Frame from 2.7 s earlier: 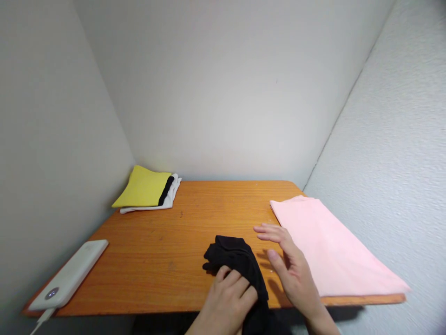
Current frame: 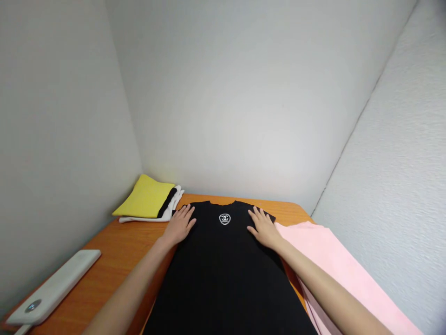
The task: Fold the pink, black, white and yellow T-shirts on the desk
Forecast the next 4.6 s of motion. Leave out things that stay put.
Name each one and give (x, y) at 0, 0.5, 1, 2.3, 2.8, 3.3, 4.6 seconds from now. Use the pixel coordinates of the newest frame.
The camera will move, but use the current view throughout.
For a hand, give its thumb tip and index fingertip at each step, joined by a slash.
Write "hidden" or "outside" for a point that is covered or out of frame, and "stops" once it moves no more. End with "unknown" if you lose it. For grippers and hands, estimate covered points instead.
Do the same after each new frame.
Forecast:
black T-shirt with round white logo: (224, 270) (225, 255) (229, 256) (237, 261) (225, 264) (217, 272) (221, 255)
left hand: (195, 218)/(194, 207) (206, 219)/(201, 209) (222, 225)/(221, 213) unknown
right hand: (249, 225)/(250, 210) (241, 220)/(248, 211) (248, 214)/(252, 206) (273, 195)/(273, 193) (216, 185)/(218, 185) (199, 203)/(198, 201) (179, 281)/(192, 248)

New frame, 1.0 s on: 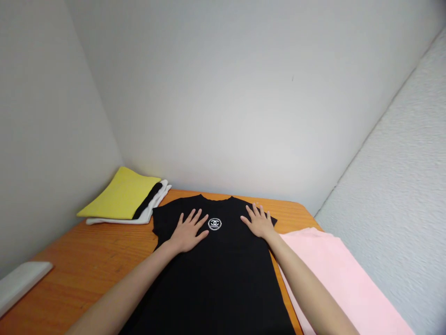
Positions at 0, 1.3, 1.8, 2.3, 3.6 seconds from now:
black T-shirt with round white logo: (216, 268) (227, 271) (214, 276) (201, 291) (205, 269)
right hand: (242, 217)/(248, 207) (272, 197)/(273, 194) (202, 185)/(204, 184) (181, 204)/(182, 201) (139, 316)/(165, 266)

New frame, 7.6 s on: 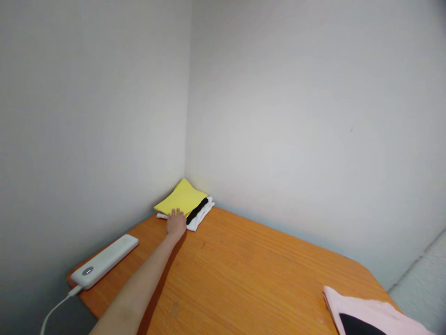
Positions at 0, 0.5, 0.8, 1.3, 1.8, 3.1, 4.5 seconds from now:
yellow T-shirt: hidden (211, 211) outside outside outside hidden (242, 314)

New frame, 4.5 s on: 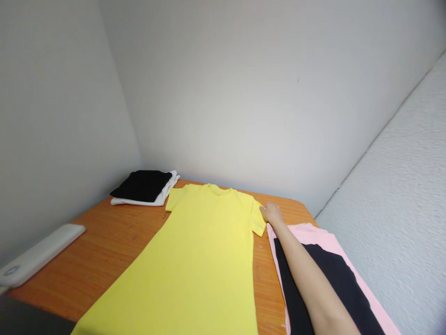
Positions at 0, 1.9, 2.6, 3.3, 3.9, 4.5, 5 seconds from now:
yellow T-shirt: (202, 261) (190, 281) (187, 280) (194, 275) (204, 237) (208, 243) (197, 271)
right hand: (261, 207)/(264, 208) (189, 187)/(193, 184) (205, 236)/(209, 224) (201, 226)/(211, 206) (189, 223)/(199, 202) (147, 289)/(166, 247) (182, 210)/(182, 214)

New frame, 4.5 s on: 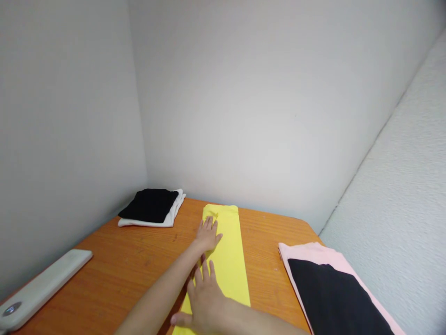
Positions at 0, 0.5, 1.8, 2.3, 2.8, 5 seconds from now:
yellow T-shirt: (224, 265) (217, 298) (215, 315) outside (222, 319) outside
black T-shirt with heart and lettering: (150, 205) (150, 205) (150, 205) (150, 205) (150, 205) (146, 189)
left hand: (222, 235)/(217, 222) (220, 245)/(218, 233) outside (168, 331)/outside (213, 279)/(206, 281) (149, 184)/(143, 184)
right hand: (168, 321)/(182, 272) (202, 230)/(199, 234) outside outside outside/(251, 316) unknown

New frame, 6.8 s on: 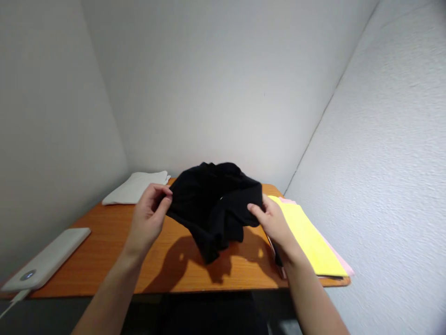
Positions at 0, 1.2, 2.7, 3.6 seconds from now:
black T-shirt with heart and lettering: (215, 205) (205, 228) (211, 224) (204, 237)
left hand: (172, 196)/(170, 196) (191, 205)/(193, 199) (257, 246)/(255, 253) (184, 264)/(182, 270)
right hand: (250, 204)/(247, 200) (225, 208)/(227, 198) unknown

